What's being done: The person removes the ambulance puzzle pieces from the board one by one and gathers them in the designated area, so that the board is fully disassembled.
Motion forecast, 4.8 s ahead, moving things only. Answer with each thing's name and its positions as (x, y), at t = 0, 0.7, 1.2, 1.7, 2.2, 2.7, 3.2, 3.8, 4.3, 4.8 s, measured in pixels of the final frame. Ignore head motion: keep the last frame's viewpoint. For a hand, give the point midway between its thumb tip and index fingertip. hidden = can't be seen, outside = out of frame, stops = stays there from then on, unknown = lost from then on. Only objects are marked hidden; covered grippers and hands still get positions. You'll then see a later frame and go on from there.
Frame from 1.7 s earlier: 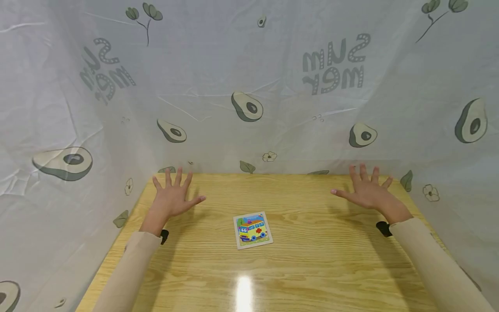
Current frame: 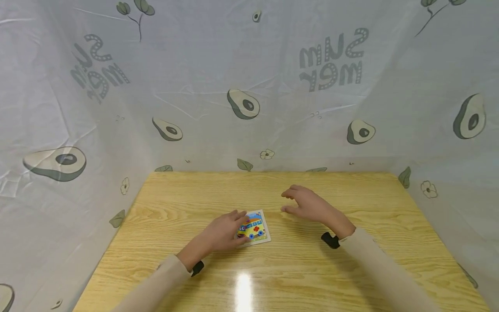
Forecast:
blue and orange corner puzzle piece: (257, 217) (257, 217) (257, 218) (258, 217) (258, 217) (258, 217) (258, 216) (267, 206) (293, 203) (324, 202)
right hand: (286, 204) (265, 216) (262, 219) (263, 220) (263, 219) (263, 219) (264, 216) (273, 204) (301, 199) (332, 198)

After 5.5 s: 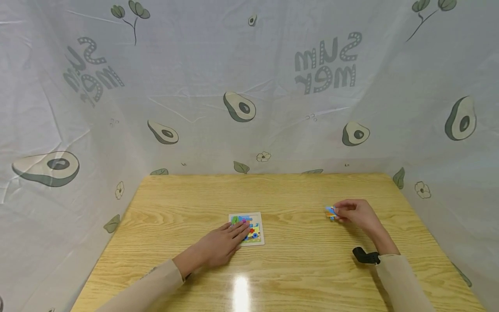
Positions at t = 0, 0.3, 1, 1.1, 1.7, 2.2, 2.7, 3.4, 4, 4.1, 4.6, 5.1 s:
right hand: (338, 208) (338, 210) (339, 213) (339, 214) (338, 214) (338, 215) (330, 198) (279, 207) (258, 218) (256, 219) (253, 223) (253, 224)

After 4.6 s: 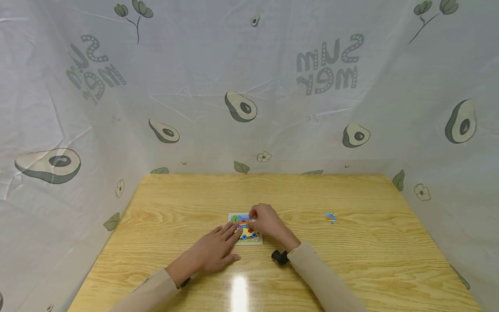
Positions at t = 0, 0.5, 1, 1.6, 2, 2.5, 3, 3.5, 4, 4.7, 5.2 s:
blue and red edge puzzle piece: (244, 219) (244, 219) (244, 219) (244, 219) (245, 219) (245, 219) (247, 212) (270, 205) (294, 206) (310, 214) (311, 215)
right hand: (253, 223) (253, 224) (253, 223) (254, 223) (255, 220) (255, 220) (258, 213) (281, 205) (304, 206) (320, 212) (322, 215)

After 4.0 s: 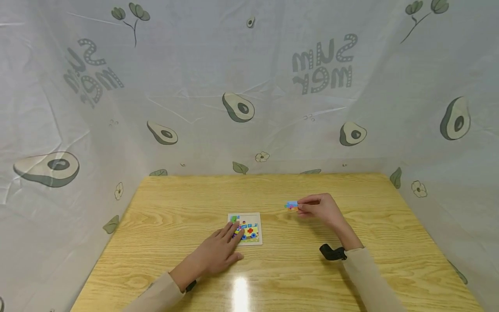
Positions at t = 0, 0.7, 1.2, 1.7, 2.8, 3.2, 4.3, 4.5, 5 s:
blue and red edge puzzle piece: (292, 205) (309, 213) stops
right hand: (303, 205) (319, 211) (320, 213) (321, 215) (323, 207) (310, 195) (246, 220) (244, 222) (242, 225)

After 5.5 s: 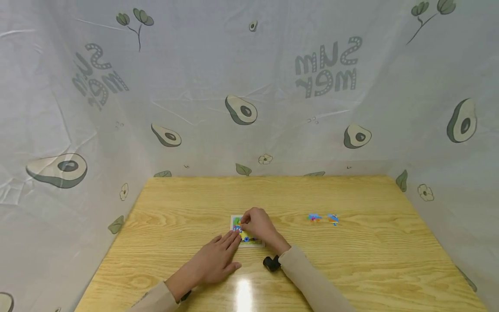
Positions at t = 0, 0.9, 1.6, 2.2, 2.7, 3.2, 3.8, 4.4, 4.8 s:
green tree corner puzzle piece: (238, 222) (238, 221) (248, 212) (276, 208) (289, 213) (293, 216) stops
right hand: (245, 226) (245, 225) (256, 210) (284, 205) (296, 210) (301, 214) stops

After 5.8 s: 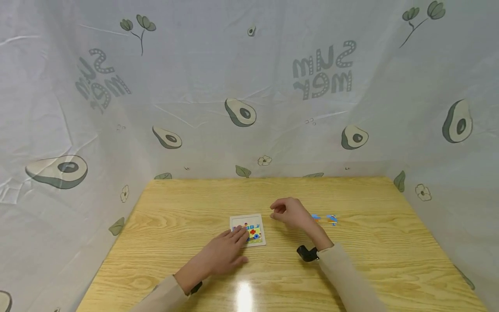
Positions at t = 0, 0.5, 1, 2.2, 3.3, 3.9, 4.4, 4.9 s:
red cross puzzle piece: (256, 230) (255, 228) (255, 229) (256, 229) (263, 217) (285, 213) (311, 217) (330, 225)
right hand: (276, 213) (261, 227) (260, 229) (261, 229) (271, 214) (295, 211) (320, 214) (339, 222)

